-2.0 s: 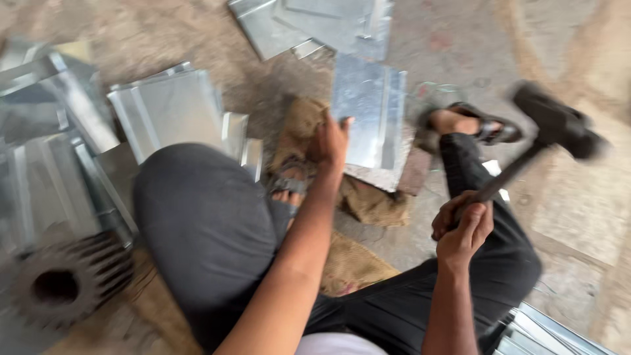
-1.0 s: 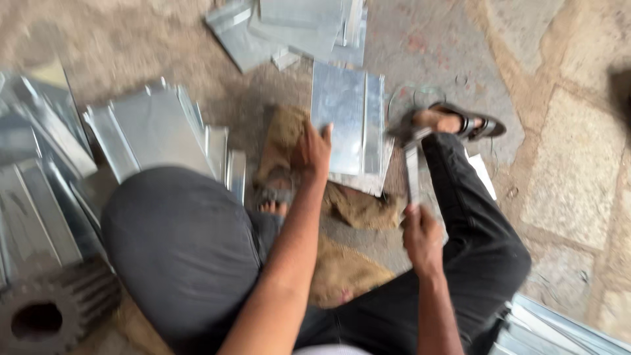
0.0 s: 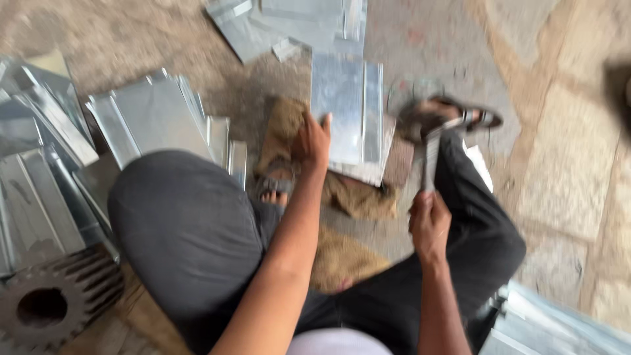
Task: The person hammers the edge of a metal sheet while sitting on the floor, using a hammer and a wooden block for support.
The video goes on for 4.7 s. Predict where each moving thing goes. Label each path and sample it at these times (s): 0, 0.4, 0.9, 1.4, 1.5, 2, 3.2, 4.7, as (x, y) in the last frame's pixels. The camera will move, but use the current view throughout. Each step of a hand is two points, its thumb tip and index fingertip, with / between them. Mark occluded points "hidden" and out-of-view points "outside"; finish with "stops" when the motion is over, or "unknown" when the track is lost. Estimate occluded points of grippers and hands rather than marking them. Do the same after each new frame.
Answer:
ball-peen hammer: (430, 166) (407, 185) (376, 206) (385, 225) (391, 229) outside (437, 172) (389, 175)
galvanized metal sheet with folded seam: (346, 109) (348, 119) (344, 110) (346, 121) (346, 121) (339, 117) (334, 114) (358, 108)
left hand: (327, 116)/(306, 118) (327, 120)/(306, 121) (325, 120)/(305, 128) (332, 137)/(307, 133) (333, 140)/(309, 136) (317, 141)/(305, 134) (378, 97)/(386, 85) (337, 105)/(318, 101)
right hand: (423, 200)/(414, 213) (408, 210)/(401, 215) (380, 232)/(371, 241) (379, 234)/(376, 240) (383, 243)/(384, 249) outside (441, 173)/(425, 173) (387, 182)/(385, 192)

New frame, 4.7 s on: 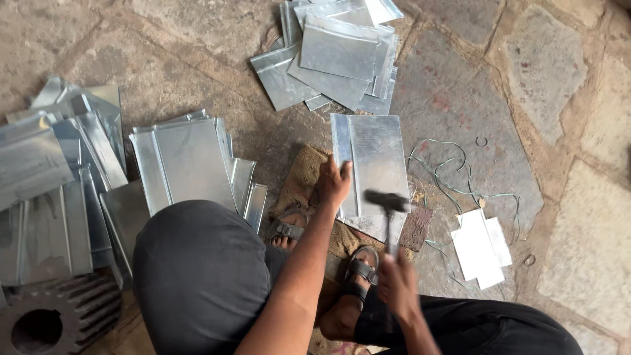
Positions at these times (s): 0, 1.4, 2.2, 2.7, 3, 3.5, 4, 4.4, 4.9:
ball-peen hammer: (391, 245) (541, 294) (434, 260) (537, 280) (417, 218) (389, 226) (382, 227) (520, 257) (453, 229)
galvanized metal sheet with folded seam: (371, 165) (379, 162) stops
left hand: (350, 159)/(332, 152) (356, 157)/(340, 149) stops
right hand: (389, 253)/(385, 262) (488, 315)/(457, 300) (416, 253)/(404, 256) (460, 258)/(436, 253) (417, 233)/(406, 251) (396, 232)/(390, 247) (392, 232)/(388, 244) (472, 262)/(447, 253) (434, 247)/(419, 252)

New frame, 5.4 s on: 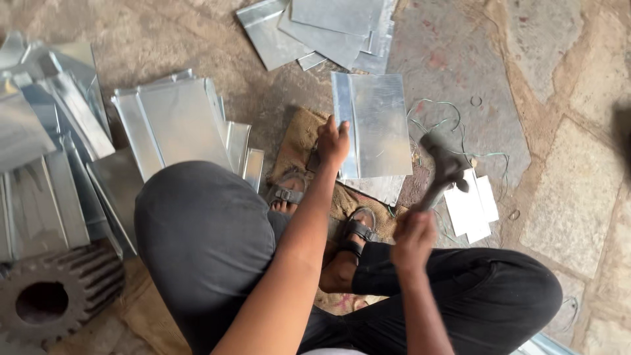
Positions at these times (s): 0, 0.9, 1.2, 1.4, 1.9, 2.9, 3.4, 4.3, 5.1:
ball-peen hammer: (429, 199) (432, 192) (382, 198) (388, 202) (404, 198) (380, 189) (365, 200) (382, 177) (384, 186)
galvanized metal sheet with folded seam: (372, 125) (367, 122) (362, 119) (367, 113) (370, 119) (362, 119) (355, 120) (354, 110) (354, 117)
left hand: (345, 121)/(333, 114) (342, 117)/(330, 112) (339, 111)/(328, 109) (338, 113)/(324, 107) (342, 119)/(326, 111) (334, 116)/(319, 111) (329, 117)/(316, 112) stops
right hand: (410, 210)/(395, 219) (422, 211)/(406, 221) (386, 210)/(380, 222) (386, 213)/(379, 221) (401, 208)/(391, 216) (384, 197)/(379, 205) (369, 208)/(366, 216) (381, 198)/(377, 208) (386, 202)/(381, 206)

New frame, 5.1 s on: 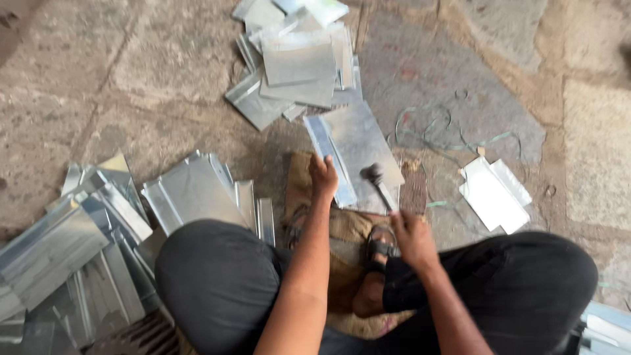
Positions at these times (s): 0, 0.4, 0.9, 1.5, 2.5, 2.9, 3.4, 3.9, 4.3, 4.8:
ball-peen hammer: (388, 202) (420, 226) (435, 233) (415, 221) (440, 194) (555, 221) (547, 159) (489, 133) (398, 198) (412, 190)
galvanized metal sheet with folded seam: (353, 153) (340, 142) (370, 176) (358, 173) (347, 170) (345, 165) stops
left hand: (328, 160)/(320, 156) (323, 142)/(312, 135) (374, 195)/(389, 178) (351, 170)/(339, 154) (320, 167)/(302, 164) (317, 164)/(294, 164) stops
right hand: (393, 216)/(395, 222) (412, 226)/(408, 236) (443, 225)/(430, 234) (414, 224)/(405, 231) (437, 216)/(430, 226) (465, 206)/(450, 195) (507, 184)/(491, 175) (476, 182)/(461, 190) (410, 203)/(409, 213) (417, 208)/(409, 222)

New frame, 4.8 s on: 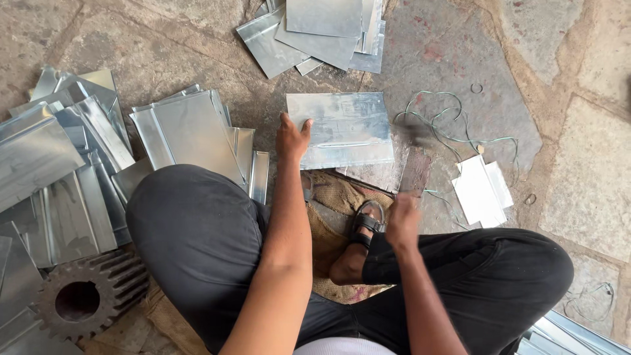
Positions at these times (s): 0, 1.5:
ball-peen hammer: (411, 173) (505, 144)
right hand: (412, 192)/(399, 204) (462, 181)/(444, 183)

